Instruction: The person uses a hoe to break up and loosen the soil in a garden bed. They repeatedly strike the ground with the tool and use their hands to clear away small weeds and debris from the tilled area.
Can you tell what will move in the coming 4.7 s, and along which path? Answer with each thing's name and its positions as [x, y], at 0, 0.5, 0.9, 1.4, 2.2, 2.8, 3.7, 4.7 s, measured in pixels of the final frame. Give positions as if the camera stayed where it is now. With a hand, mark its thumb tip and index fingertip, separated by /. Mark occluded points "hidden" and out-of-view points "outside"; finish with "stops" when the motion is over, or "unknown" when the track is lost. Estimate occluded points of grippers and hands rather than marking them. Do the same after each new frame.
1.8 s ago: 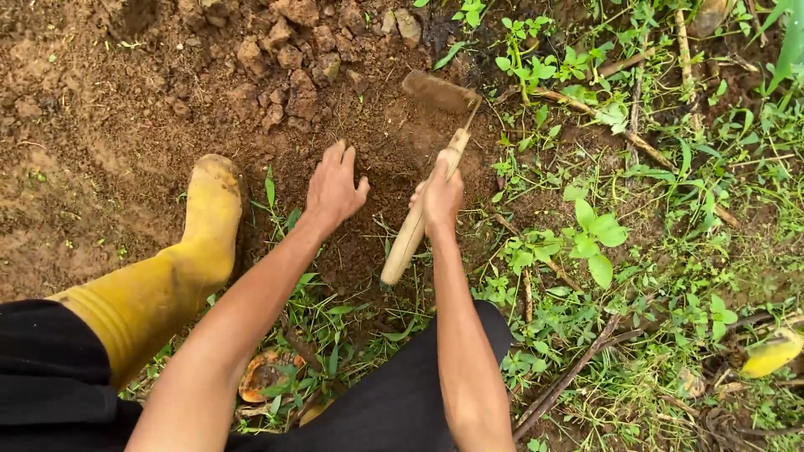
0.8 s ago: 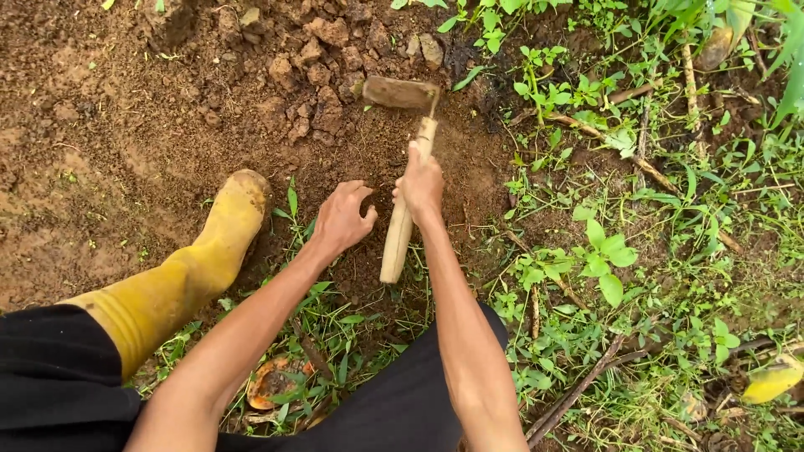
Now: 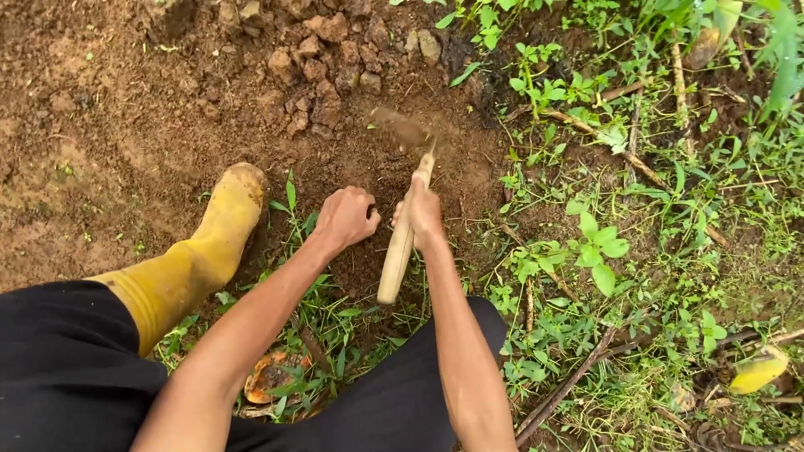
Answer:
hand hoe with wooden handle: [416, 191] [437, 181] [399, 195] [460, 218] [458, 292] [445, 283] [404, 264] [393, 242]
left hand: [371, 220]/[369, 214] [381, 214]/[375, 200] [339, 178]/[338, 180] [364, 172]/[367, 164] [388, 203]/[389, 195] [387, 250]/[371, 254] [339, 207]/[338, 179] [319, 189]/[316, 180]
right hand: [415, 178]/[402, 192] [426, 190]/[436, 180] [408, 213]/[407, 194] [458, 238]/[462, 230] [459, 290]/[441, 305] [449, 271]/[432, 285] [404, 255]/[388, 274] [391, 241]/[382, 259]

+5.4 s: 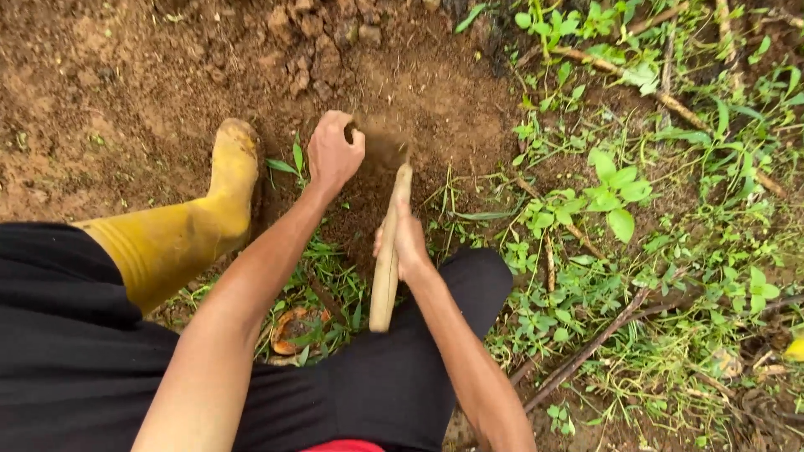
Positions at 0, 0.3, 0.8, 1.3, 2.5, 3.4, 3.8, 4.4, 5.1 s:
hand hoe with wooden handle: [397, 211] [408, 152] [401, 209] [475, 182] [518, 168] [517, 186] [502, 178] [494, 172] [494, 175]
small muddy wood piece: hidden hidden hidden hidden [515, 65] [517, 68] [480, 65] hidden hidden
left hand: [353, 132]/[352, 123] [344, 137]/[345, 124] [348, 135]/[346, 120] [356, 267]/[346, 251] [520, 80]/[517, 65] [499, 87]/[530, 82] [478, 84]/[492, 72] [471, 100]/[459, 67] [486, 81]/[497, 91]
right hand: [402, 195]/[382, 226] [411, 139]/[393, 161] [395, 203]/[389, 226] [467, 179]/[456, 196] [516, 173]/[489, 180] [521, 189]/[492, 191] [502, 182]/[476, 188] [485, 178]/[468, 185] [489, 184]/[467, 189]

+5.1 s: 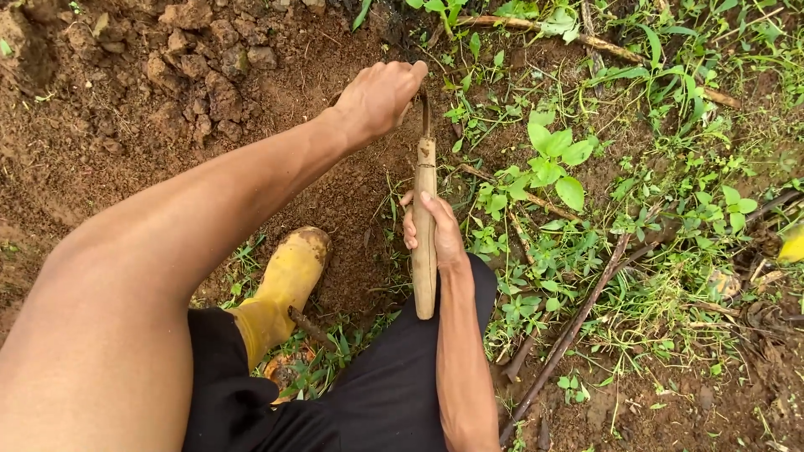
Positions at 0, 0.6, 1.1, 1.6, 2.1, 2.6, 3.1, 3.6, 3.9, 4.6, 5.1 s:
hand hoe with wooden handle: [425, 182] [413, 183] [435, 183] [476, 169] [482, 121] [466, 117] [485, 127] [446, 121] [452, 131] [440, 114] [438, 111]
small muddy wood piece: hidden hidden [351, 131] hidden hidden hidden hidden [411, 72] [405, 74] [375, 81] [381, 93]
left hand: [391, 82]/[406, 89] [371, 82]/[382, 77] [357, 136]/[349, 113] [432, 99]/[452, 98] [438, 90]/[447, 76] [440, 88]/[443, 64] [449, 77]/[451, 62] [425, 78]/[422, 78] [416, 79]/[415, 78] [388, 90]/[385, 87] [396, 108]/[389, 111]
right hand: [421, 194]/[402, 203] [405, 192]/[392, 203] [434, 177]/[417, 189] [475, 161]/[458, 169] [483, 115]/[465, 126] [462, 113]/[451, 127] [482, 123]/[467, 136] [438, 119]/[431, 134] [447, 127]/[437, 140] [432, 111]/[425, 122] [428, 113]/[425, 125]

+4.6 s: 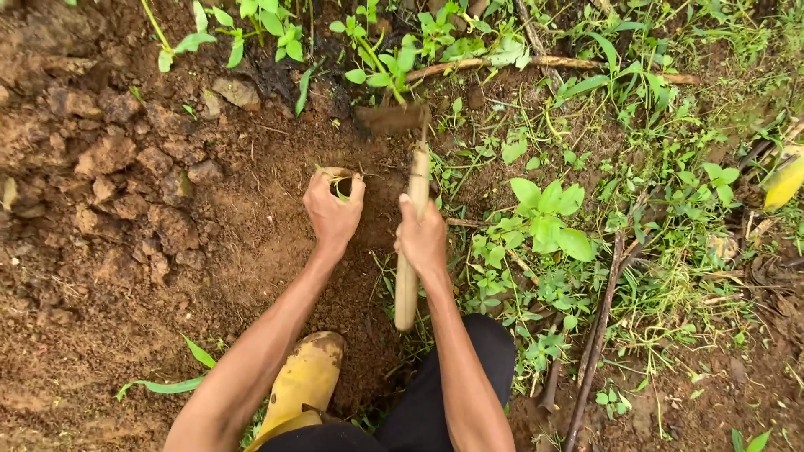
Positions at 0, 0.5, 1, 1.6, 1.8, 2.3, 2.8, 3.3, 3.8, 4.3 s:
hand hoe with wooden handle: [416, 198] [413, 194] [404, 174] [417, 182] [430, 157] [377, 170] [383, 166] [406, 147] [434, 193] [443, 212]
small muddy wood piece: [335, 173] [346, 185] [368, 198] [336, 182] [323, 186] [306, 195] [329, 183] [334, 153] [337, 176] [323, 157]
left hand: [351, 179]/[348, 176] [365, 196]/[359, 201] [383, 210]/[380, 201] [346, 191]/[347, 179] [334, 195]/[335, 180] [318, 205]/[317, 192] [339, 189]/[340, 179] [341, 160]/[344, 148] [346, 184]/[348, 174] [330, 166]/[330, 154]
right hand: [407, 200]/[401, 208] [403, 200]/[402, 209] [390, 180]/[393, 190] [411, 182]/[401, 194] [416, 171]/[406, 177] [362, 181]/[382, 185] [370, 177]/[374, 189] [391, 161]/[392, 171] [420, 206]/[426, 213] [434, 217]/[427, 227]

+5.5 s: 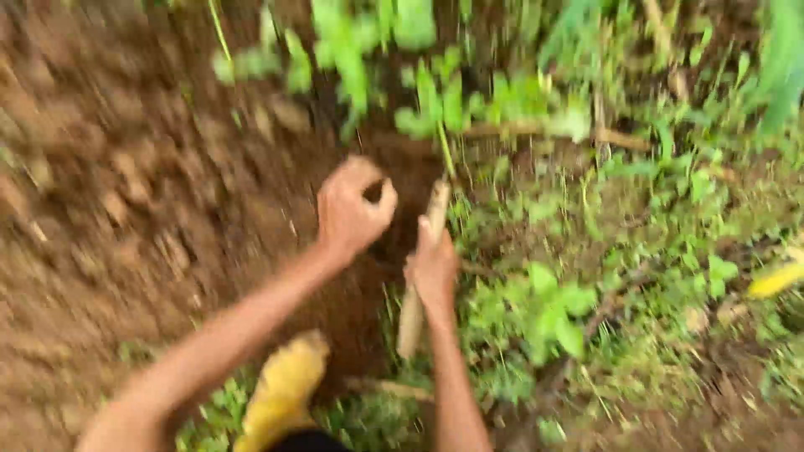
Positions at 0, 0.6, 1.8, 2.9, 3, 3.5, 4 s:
hand hoe with wooden handle: [431, 226] [437, 359] [439, 391] [507, 346] [507, 367] [516, 396] [602, 371]
broad-leaved green weed: [550, 311] [550, 311] [550, 311] [550, 311] [558, 333] [557, 304] [489, 272]
left hand: [388, 182]/[383, 184] [445, 330]/[436, 317] [381, 354]/[373, 354] [411, 330]/[400, 326] [409, 338]/[398, 331] [459, 365]/[452, 358] [494, 302]/[492, 292]
right hand: [423, 222]/[420, 235] [435, 355]/[429, 345] [435, 406]/[440, 397] [503, 352]/[500, 345] [506, 376]/[500, 355] [515, 409]/[520, 405] [598, 379]/[584, 372]

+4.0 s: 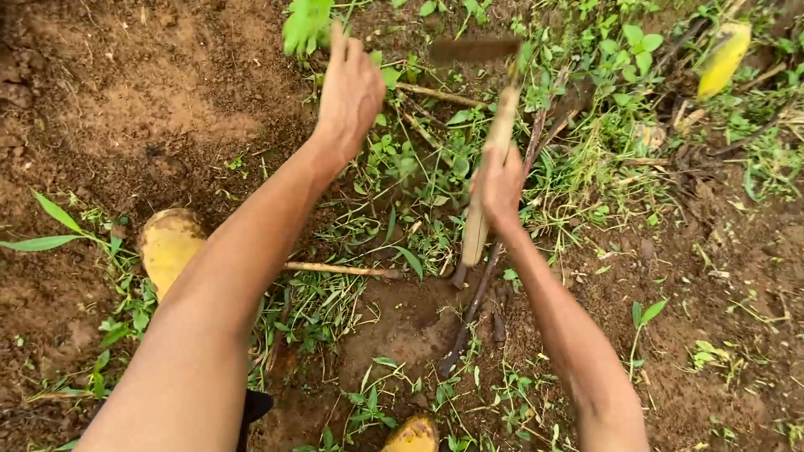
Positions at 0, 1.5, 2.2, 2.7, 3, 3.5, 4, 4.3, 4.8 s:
hand hoe with wooden handle: [499, 136] [414, 163] [443, 134] [438, 144] [420, 224] [478, 111] [491, 137] [463, 195] [489, 128]
broad-leaved green weed: [312, 28] [351, 144] [346, 152] [337, 166] [260, 200] [271, 207] [281, 214] stops
thin brown stick: [440, 95] [440, 95] [440, 95] [440, 95] [427, 156] [423, 177] [423, 177] [460, 157] [470, 168]
small muddy wood piece: hidden hidden hidden hidden [316, 215] [345, 194] stops
left hand: [355, 93]/[348, 81] [337, 147]/[336, 147] [334, 150]/[338, 150] [329, 162]/[331, 166] [316, 221]/[319, 201] [330, 180]/[331, 184] [366, 164]/[361, 170] [375, 167]/[371, 181] [338, 183]/[331, 183]
right hand: [495, 144]/[484, 149] [402, 171]/[405, 185] [437, 137]/[427, 145] [428, 152]/[422, 162] [411, 221]/[410, 235] [470, 117]/[458, 124] [483, 138]/[473, 151] [449, 195]/[455, 209] [475, 132]/[474, 146]

